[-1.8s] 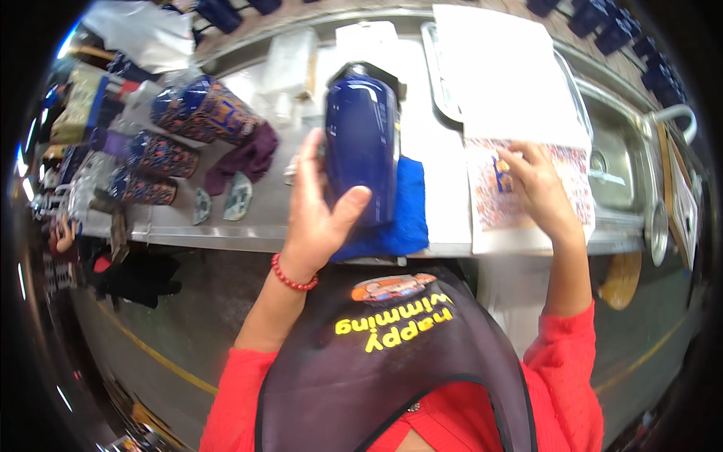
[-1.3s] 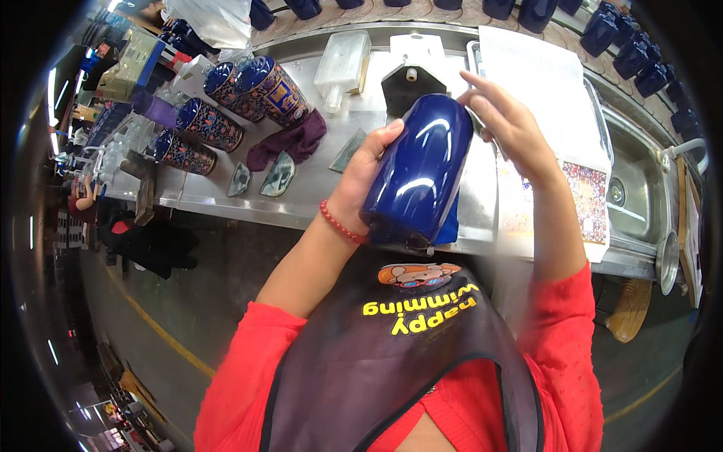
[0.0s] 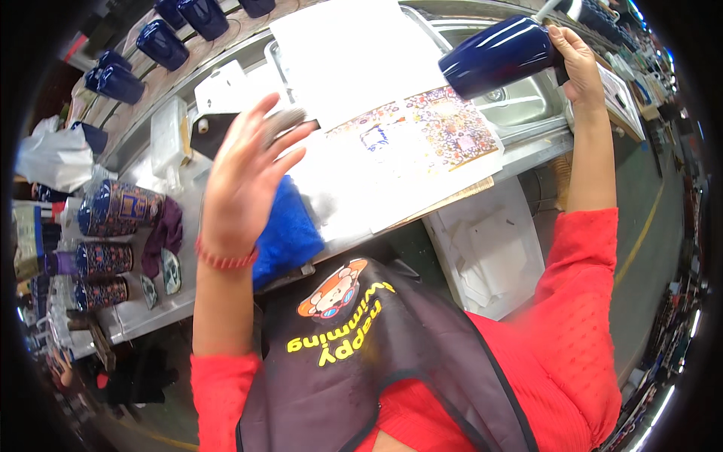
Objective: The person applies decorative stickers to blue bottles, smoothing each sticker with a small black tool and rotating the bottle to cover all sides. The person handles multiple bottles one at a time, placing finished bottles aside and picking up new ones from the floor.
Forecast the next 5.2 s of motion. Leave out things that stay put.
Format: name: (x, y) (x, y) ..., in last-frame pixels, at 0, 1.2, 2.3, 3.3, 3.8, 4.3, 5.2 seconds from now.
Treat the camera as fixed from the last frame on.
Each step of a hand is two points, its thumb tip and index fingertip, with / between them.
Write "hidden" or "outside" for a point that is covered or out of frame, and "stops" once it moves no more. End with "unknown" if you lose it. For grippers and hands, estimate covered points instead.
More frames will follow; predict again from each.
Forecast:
blue ceramic bottle: (499, 56) (510, 99) (533, 52) (251, 190) (248, 183) (228, 190) (228, 190)
left hand: (245, 134)/(275, 99) (190, 273)/(194, 247) (241, 227)/(239, 198) (214, 171)/(224, 156) (205, 164)/(218, 149) (285, 202)/(276, 159) (328, 125)/(314, 125)
right hand: (553, 27)/(546, 32) (529, 81)/(534, 89) (545, 18)/(553, 25) (238, 154)/(235, 122) (264, 131)/(253, 107) (394, 137)/(369, 127) (400, 121)/(384, 103)

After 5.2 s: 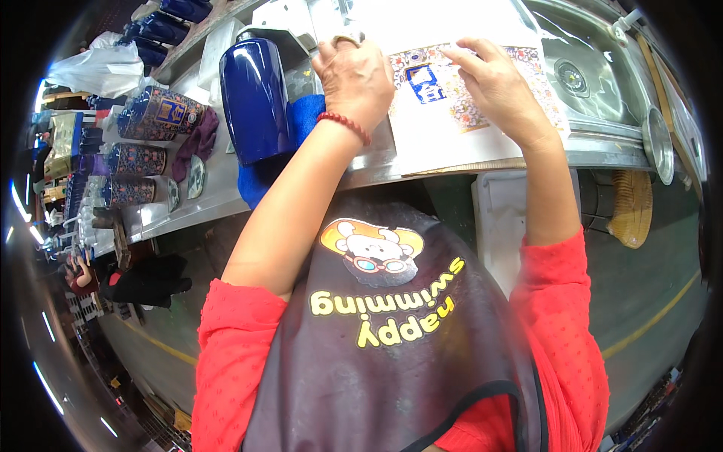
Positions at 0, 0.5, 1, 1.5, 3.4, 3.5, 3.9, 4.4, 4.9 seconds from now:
floral decal with gold characters: (433, 90) (455, 93) (566, 66) (586, 86) (197, 132) (211, 130) (234, 117) (232, 115) (240, 116)
left hand: (384, 58)/(369, 56) (411, 67)/(403, 58) (266, 74)/(256, 66) (270, 166)/(231, 113) (215, 108)/(216, 111) (222, 102)/(223, 105) (230, 88)/(236, 95) (224, 90)/(229, 96) (227, 93)/(231, 100)
right hand: (462, 69)/(447, 46) (467, 72)/(476, 63) (578, 55)/(593, 68) (599, 73)/(606, 73) (246, 75)/(257, 56) (257, 72)/(268, 55) (276, 66)/(296, 53) (287, 83)/(293, 62) (293, 79)/(292, 67)

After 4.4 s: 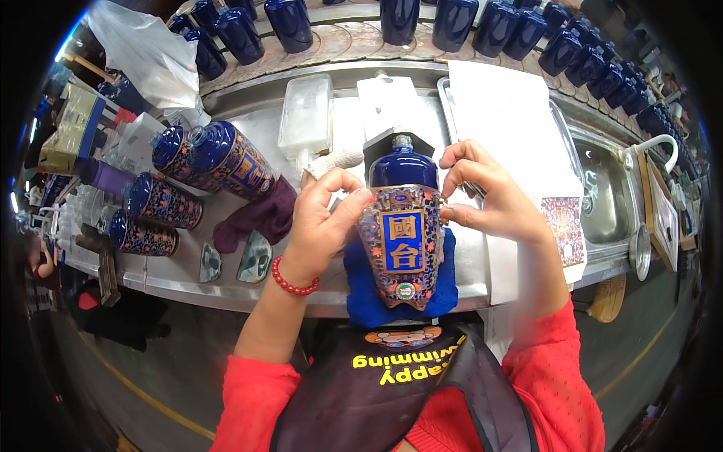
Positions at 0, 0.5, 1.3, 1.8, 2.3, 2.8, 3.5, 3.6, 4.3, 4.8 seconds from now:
floral decal with gold characters: (402, 244) (402, 244) (403, 243) (406, 227) stops
left hand: (366, 193)/(363, 199) (361, 194)/(358, 202) (367, 195)/(360, 200) (372, 173)/(365, 181) (409, 240)/(393, 180) (404, 265)/(386, 181) (404, 278)/(389, 188) (405, 278)/(389, 189) (408, 271)/(389, 184) (409, 263)/(387, 178)
right hand: (442, 219)/(451, 198) (446, 214)/(445, 201) (440, 201)/(456, 198) (441, 175)/(457, 179) (423, 227)/(427, 179) (424, 248)/(426, 186) (425, 281)/(429, 192) (425, 283)/(429, 192) (426, 277)/(430, 192) (428, 259)/(435, 178)

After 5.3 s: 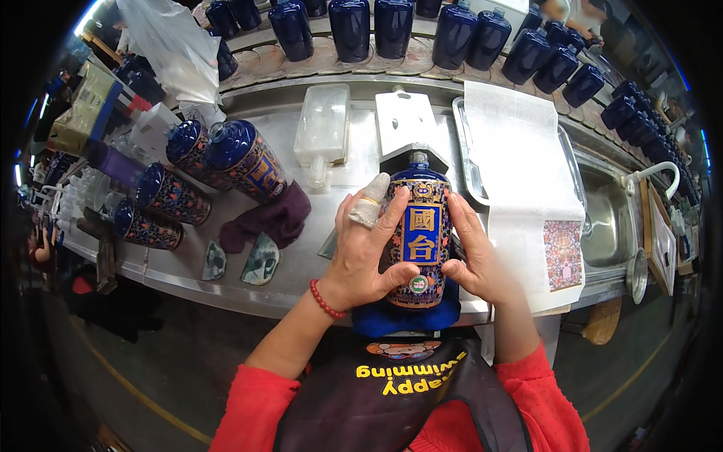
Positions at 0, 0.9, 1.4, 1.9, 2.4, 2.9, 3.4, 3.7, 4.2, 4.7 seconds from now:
small black squeegee: hidden (458, 252) (458, 252) (458, 252) (445, 218) (429, 181) (463, 259) (462, 256) (458, 258) (465, 252)
right hand: (438, 274)/(449, 197) (433, 294)/(445, 200) (436, 301)/(445, 200) (435, 299)/(446, 199) (436, 297)/(445, 201) (440, 191)/(444, 180) (452, 236)/(457, 235) (454, 233)/(461, 234) (453, 233)/(461, 235) (469, 225)/(471, 221)

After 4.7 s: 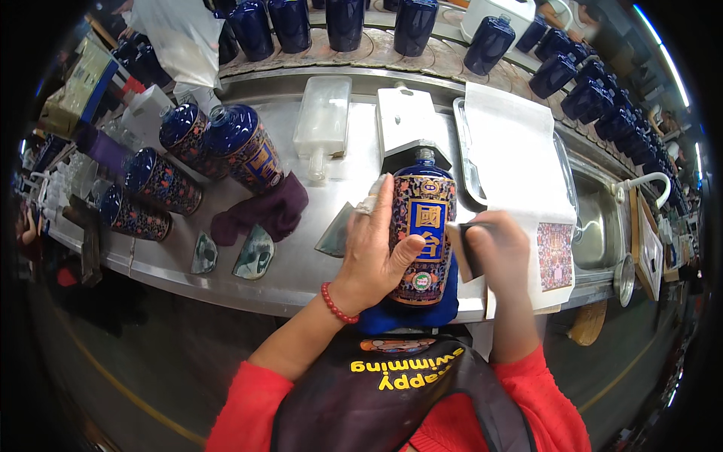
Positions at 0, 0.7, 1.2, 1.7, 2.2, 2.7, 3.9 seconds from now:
small black squeegee: (467, 250) hidden hidden hidden (431, 247) (466, 273) (461, 278)
left hand: (427, 248)/(386, 175) (436, 248)/(405, 169) (415, 304)/(414, 214) (411, 300)/(413, 211) (408, 299)/(375, 216) (426, 316)/(423, 269) (451, 301)/(398, 216)
right hand: (471, 224)/(472, 220) (466, 226)/(454, 182) (432, 291)/(447, 222) (430, 298)/(446, 221) (439, 270)/(439, 259) (470, 255)/(470, 249) (468, 258)/(469, 253)

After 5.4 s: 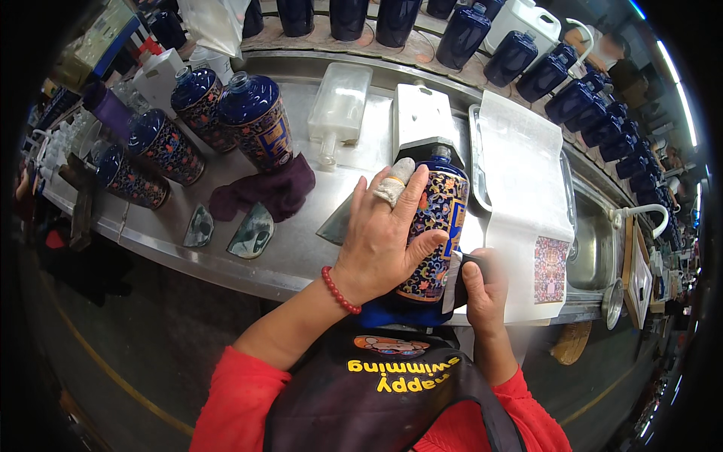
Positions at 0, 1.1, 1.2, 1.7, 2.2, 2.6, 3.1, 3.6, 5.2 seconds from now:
floral decal with gold characters: (442, 234) (441, 233) (441, 233) (439, 234) (439, 234) (439, 234) (437, 233) (445, 232) (443, 251)
small black squeegee: (461, 280) (461, 280) (461, 280) (460, 281) (461, 280) (462, 278) (393, 334) (469, 274) (462, 202)
left hand: (448, 239)/(420, 166) (443, 237)/(415, 167) (443, 235)/(415, 166) (441, 238)/(423, 168) (437, 258)/(421, 172) (422, 295)/(428, 193) (393, 304)/(385, 201) (414, 301)/(399, 222) (423, 303)/(400, 226)
right hand: (466, 263)/(468, 260) (467, 264)/(468, 261) (467, 264)/(468, 261) (468, 264)/(468, 260) (469, 262)/(469, 259) (471, 260)/(468, 258) (419, 323)/(407, 312) (480, 254)/(482, 241) (472, 183)/(471, 172)

